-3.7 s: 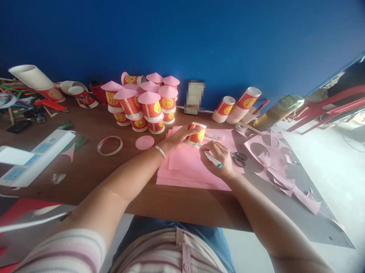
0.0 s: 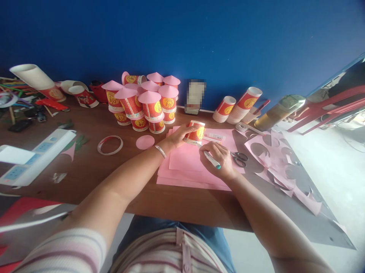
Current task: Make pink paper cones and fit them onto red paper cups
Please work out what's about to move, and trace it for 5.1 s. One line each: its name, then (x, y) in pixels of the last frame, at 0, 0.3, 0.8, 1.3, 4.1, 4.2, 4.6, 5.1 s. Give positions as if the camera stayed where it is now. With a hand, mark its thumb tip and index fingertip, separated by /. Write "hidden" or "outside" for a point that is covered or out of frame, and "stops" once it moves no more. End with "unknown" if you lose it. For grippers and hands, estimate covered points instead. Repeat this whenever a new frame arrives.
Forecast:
white marker with green end: (212, 160) (214, 161) (210, 162) (210, 160) (215, 156) (216, 155) stops
left hand: (201, 125)/(201, 129) (201, 125)/(201, 128) (203, 128)/(203, 129) (204, 129)/(204, 130) (201, 125)/(200, 131) (200, 125)/(199, 131) (199, 139)/(199, 134) (198, 139)/(196, 134)
right hand: (204, 151)/(201, 155) (205, 150)/(203, 155) (201, 152)/(199, 156) (202, 152)/(200, 156) (205, 148)/(204, 152) (206, 147)/(205, 150) stops

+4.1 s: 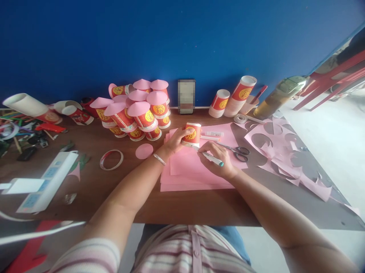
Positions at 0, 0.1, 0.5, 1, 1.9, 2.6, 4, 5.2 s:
left hand: (195, 128)/(196, 133) (194, 128)/(195, 134) (196, 142)/(195, 136) (195, 141)/(192, 136) (194, 129)/(194, 132) (196, 133)/(195, 136) (193, 129)/(196, 136) (198, 136)/(194, 137)

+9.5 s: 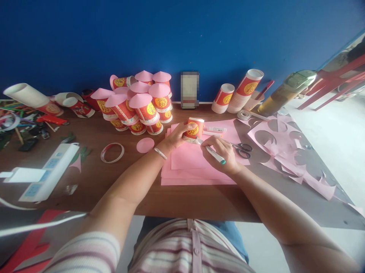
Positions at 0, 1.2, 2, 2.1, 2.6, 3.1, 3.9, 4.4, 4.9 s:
left hand: (198, 128)/(194, 132) (198, 132)/(192, 131) (197, 125)/(195, 131) (196, 124)/(196, 130) (195, 123)/(200, 128) (195, 125)/(194, 129) (195, 123)/(195, 128) (197, 123)/(196, 130) (199, 125)/(199, 130)

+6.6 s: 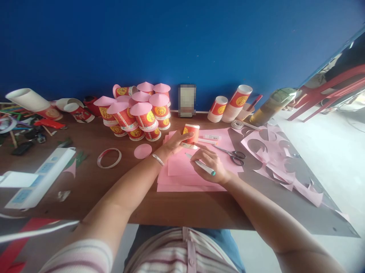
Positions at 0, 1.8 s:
left hand: (195, 134)/(193, 135) (189, 141)/(186, 132)
right hand: (194, 161)/(192, 165) (199, 155)/(196, 158)

